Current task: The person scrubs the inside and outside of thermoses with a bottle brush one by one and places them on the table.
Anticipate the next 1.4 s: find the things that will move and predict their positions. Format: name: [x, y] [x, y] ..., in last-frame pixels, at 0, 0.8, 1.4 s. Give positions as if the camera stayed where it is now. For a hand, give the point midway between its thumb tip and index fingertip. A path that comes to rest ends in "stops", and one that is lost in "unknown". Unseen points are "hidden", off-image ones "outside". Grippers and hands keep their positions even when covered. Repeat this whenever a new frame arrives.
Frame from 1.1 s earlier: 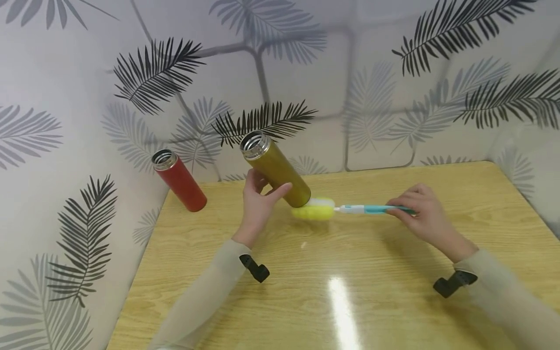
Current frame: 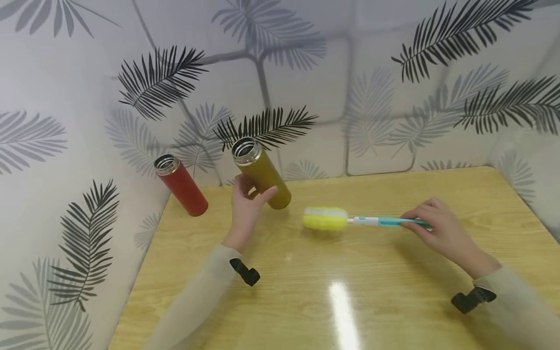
gold thermos: [263, 175] [222, 180] [222, 180]
bottle brush with yellow sponge head: [366, 221] [402, 221] [413, 218]
left hand: [267, 178] [231, 182] [229, 182]
right hand: [392, 218] [430, 228] [438, 228]

